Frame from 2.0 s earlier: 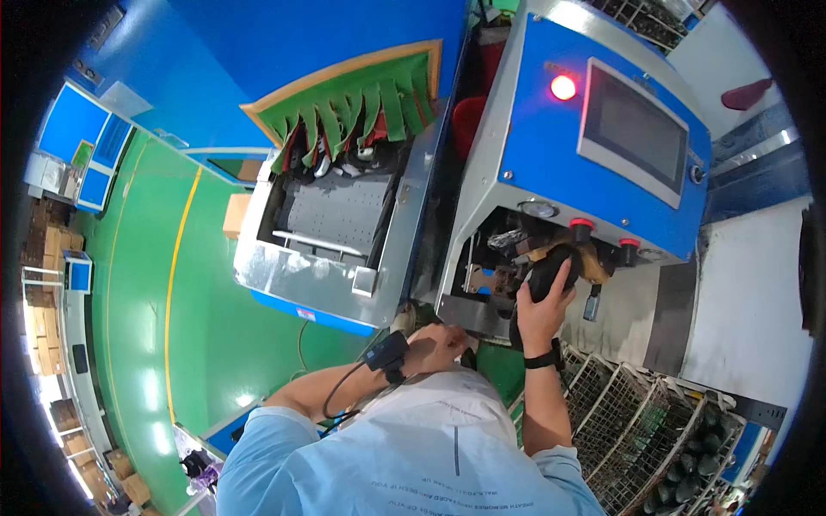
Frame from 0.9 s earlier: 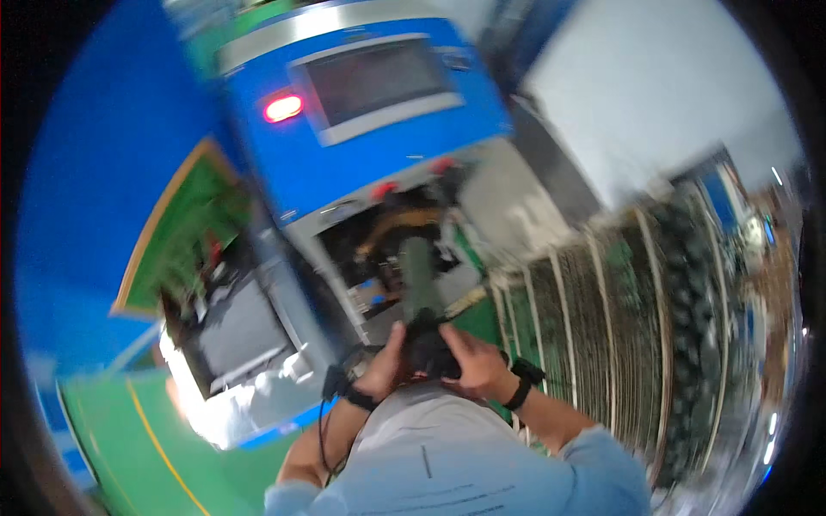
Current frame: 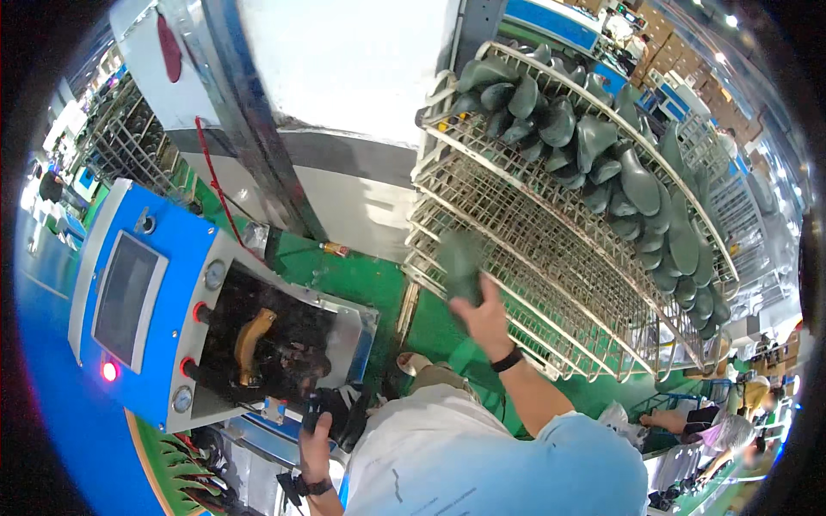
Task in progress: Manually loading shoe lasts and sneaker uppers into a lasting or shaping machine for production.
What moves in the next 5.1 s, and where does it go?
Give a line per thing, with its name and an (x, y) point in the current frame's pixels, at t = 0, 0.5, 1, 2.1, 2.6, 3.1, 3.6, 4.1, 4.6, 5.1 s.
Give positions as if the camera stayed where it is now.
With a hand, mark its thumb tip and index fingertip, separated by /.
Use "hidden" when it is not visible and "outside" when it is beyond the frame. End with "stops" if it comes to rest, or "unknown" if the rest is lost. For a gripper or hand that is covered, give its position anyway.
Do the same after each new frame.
black sneaker with white stripes: (332, 413) (361, 395) (374, 419) hidden outside stops
black sneaker with white stripes: hidden hidden hidden (211, 506) outside (232, 472) (326, 374) (286, 370) (285, 364) (310, 395)
green shoe last: hidden hidden hidden hidden outside (246, 474) (297, 374) (290, 369) (283, 364) (277, 359)
left hand: (326, 416)/(323, 411) (353, 393)/(351, 399) (361, 421)/(354, 418) (231, 491)/(230, 499) outside (294, 493)/(271, 471) (354, 411)/(365, 423) (320, 400)/(334, 404) (313, 410)/(328, 410) (313, 408)/(344, 405)
right hand: (453, 304)/(477, 272) (490, 199)/(497, 205) (447, 165)/(441, 166) (190, 403)/(156, 371) (203, 406)/(153, 384) (273, 450)/(229, 427) (326, 347)/(320, 354) (299, 364)/(264, 338) (282, 354)/(253, 323) (346, 400)/(320, 377)

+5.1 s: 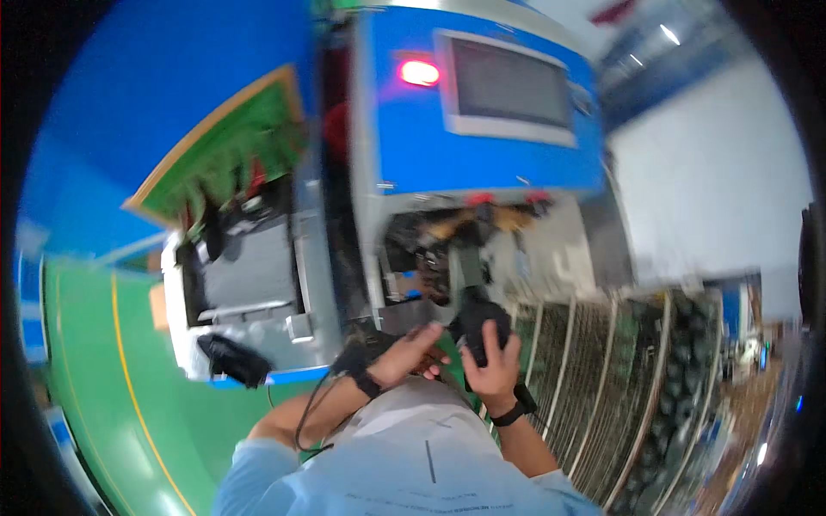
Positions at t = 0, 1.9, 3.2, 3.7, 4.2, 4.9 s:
black sneaker with white stripes: (234, 359) (212, 358) hidden hidden hidden hidden
black sneaker with white stripes: (480, 329) (230, 341) hidden hidden hidden hidden
blue stool with wooden seat: hidden (349, 466) (378, 461) (395, 443) (399, 423) hidden
left hand: (434, 324)/(446, 346) (254, 369)/(247, 371) (363, 466)/(358, 462) (379, 435)/(375, 431) (378, 399)/(384, 397) (257, 380)/(257, 382)
right hand: (466, 351)/(486, 322) (475, 313)/(471, 300) (455, 346)/(453, 338) (519, 367)/(521, 367) (498, 359)/(501, 358) (446, 387)/(450, 381)

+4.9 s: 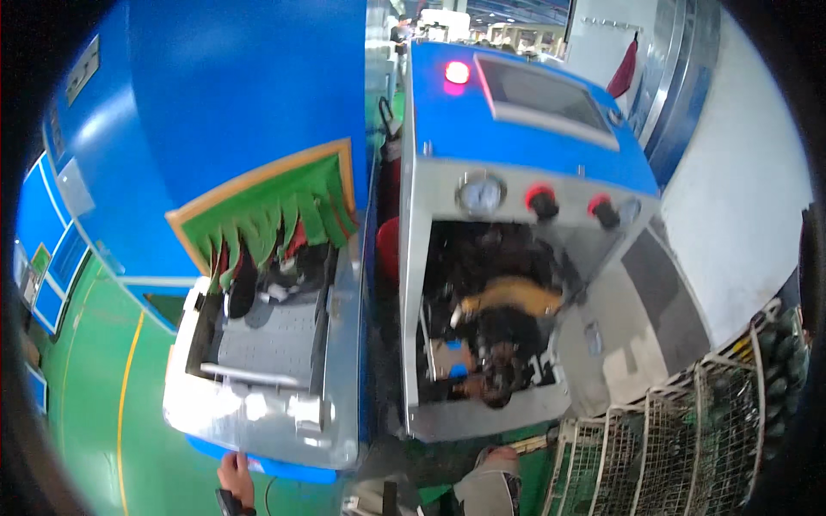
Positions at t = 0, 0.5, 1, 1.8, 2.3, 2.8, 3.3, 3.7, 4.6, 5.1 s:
black sneaker with white stripes: (289, 279) (289, 279) (299, 267) (263, 344) (477, 473) (557, 413) (542, 355) (537, 343) (488, 491) (467, 501)
green shoe last: hidden hidden (289, 261) (240, 328) (449, 458) (521, 389) hidden hidden (531, 378) (530, 375)
left hand: (243, 458)/(243, 461) (266, 393)/(258, 378) (292, 292)/(264, 262) (263, 374)/(252, 358) (450, 476)/(434, 471) (445, 483)/(427, 480) outside outside (448, 475)/(476, 478) (449, 495)/(449, 480)
right hand: outside/(493, 512) outside (482, 501)/(490, 496) (455, 471)/(455, 457) (471, 502)/(503, 446) (567, 417)/(578, 362) (516, 342)/(519, 284) (513, 312)/(528, 264) (503, 515)/(501, 499) (529, 387)/(517, 355)

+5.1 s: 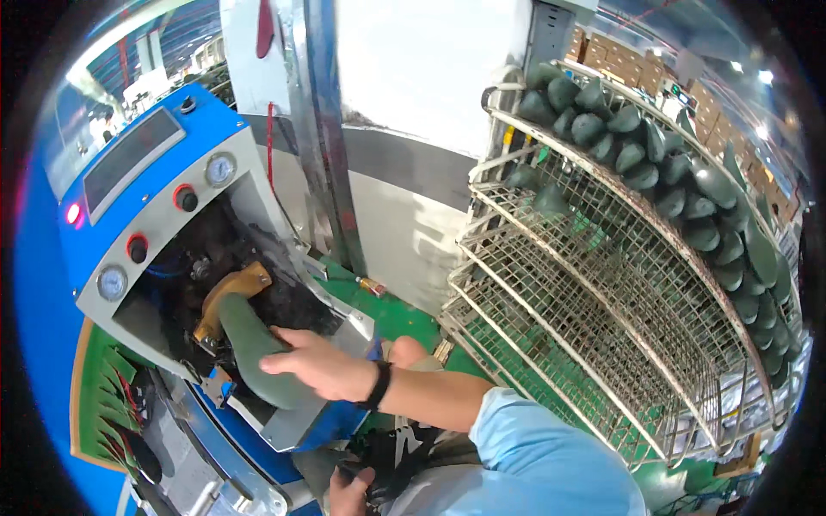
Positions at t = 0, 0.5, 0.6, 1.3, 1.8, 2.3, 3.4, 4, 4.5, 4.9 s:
black sneaker with white stripes: (394, 458) (384, 462) (376, 465) outside outside stops
black sneaker with white stripes: (145, 458) (145, 458) (145, 458) (145, 458) (146, 453) (300, 458) (281, 324) (262, 316) (361, 461) (334, 481)
green shoe last: (262, 351) (594, 237) (593, 230) hidden hidden hidden hidden hidden hidden hidden
green shoe last: hidden hidden hidden hidden hidden (280, 447) hidden hidden (280, 346) (268, 353)
left hand: (366, 469)/(358, 457) (343, 478)/(336, 469) (313, 488)/(307, 478) outside (156, 464)/(173, 478) (355, 497)/(313, 473) (301, 400)/(315, 409) (315, 407)/(330, 409) (336, 441)/(371, 427) (340, 476)/(345, 481)
right hand: (270, 361)/(259, 340) (598, 234)/(605, 231) (585, 219)/(589, 224) (422, 364)/(420, 357) (382, 428)/(379, 417) (314, 463)/(281, 413) (263, 330)/(232, 288) (249, 320)/(223, 265) (408, 454)/(356, 436) (268, 354)/(261, 351)

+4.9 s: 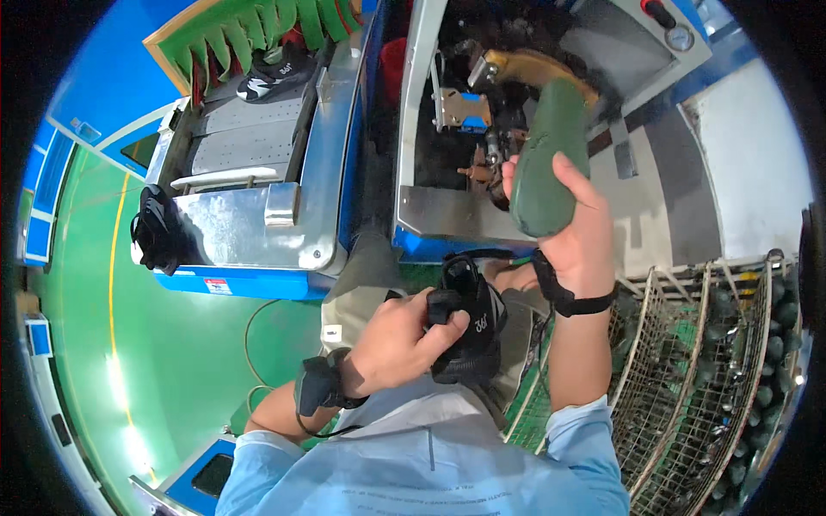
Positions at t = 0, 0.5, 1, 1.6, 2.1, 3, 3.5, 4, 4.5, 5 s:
black sneaker with white stripes: (156, 230) hidden hidden (140, 219) (185, 507) hidden hidden hidden hidden hidden
black sneaker with white stripes: (467, 322) (502, 330) (481, 328) (159, 204) (192, 503) hidden hidden hidden hidden hidden
black sneaker with white stripes: (276, 76) (276, 76) (276, 76) (276, 76) (276, 76) (276, 76) (273, 98) (517, 311) (526, 302) (603, 194)
green shoe last: (550, 157) (691, 343) (682, 396) hidden hidden hidden (699, 404) (699, 404) hidden hidden
green shoe last: (272, 55) (272, 55) (272, 55) (272, 55) (272, 55) (272, 55) hidden hidden hidden (552, 152)
left hand: (464, 319)/(438, 320) (435, 332)/(434, 323) (390, 337)/(392, 318) (172, 242)/(160, 252) (223, 514)/outside (227, 133)/(206, 99) (247, 112)/(239, 91) (380, 305)/(375, 262) (451, 313)/(437, 317) (459, 311)/(447, 312)
right hand: (565, 162)/(540, 147) (666, 373)/(695, 363) (694, 390)/(692, 392) (580, 300)/(578, 283) (440, 310)/(436, 293) (452, 339)/(449, 324) (459, 318)/(458, 305) (440, 329)/(491, 248) (497, 333)/(543, 283) (601, 197)/(623, 129)

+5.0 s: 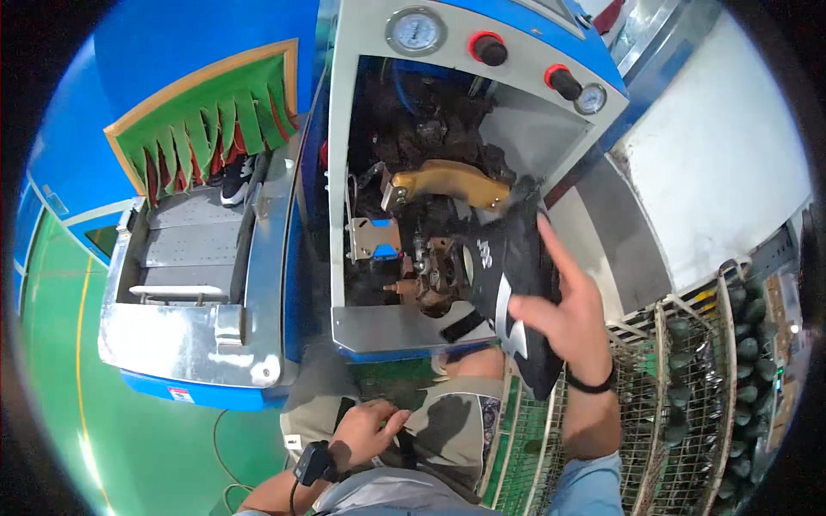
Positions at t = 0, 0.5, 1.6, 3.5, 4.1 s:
black sneaker with white stripes: (519, 297) (490, 243) (447, 429) (135, 324) (124, 323)
black sneaker with white stripes: hidden hidden (183, 197) (183, 197) (169, 218)
green shoe last: (467, 264) hidden (480, 278) hidden hidden
left hand: (405, 416)/(396, 416) (405, 411)/(401, 413) (432, 408)/(439, 418) (130, 311)/(122, 303) (184, 240)/(162, 217)
right hand: (516, 301)/(536, 224) (464, 213)/(475, 161) (519, 384)/(502, 337) (530, 380)/(529, 368) (441, 401)/(439, 390)

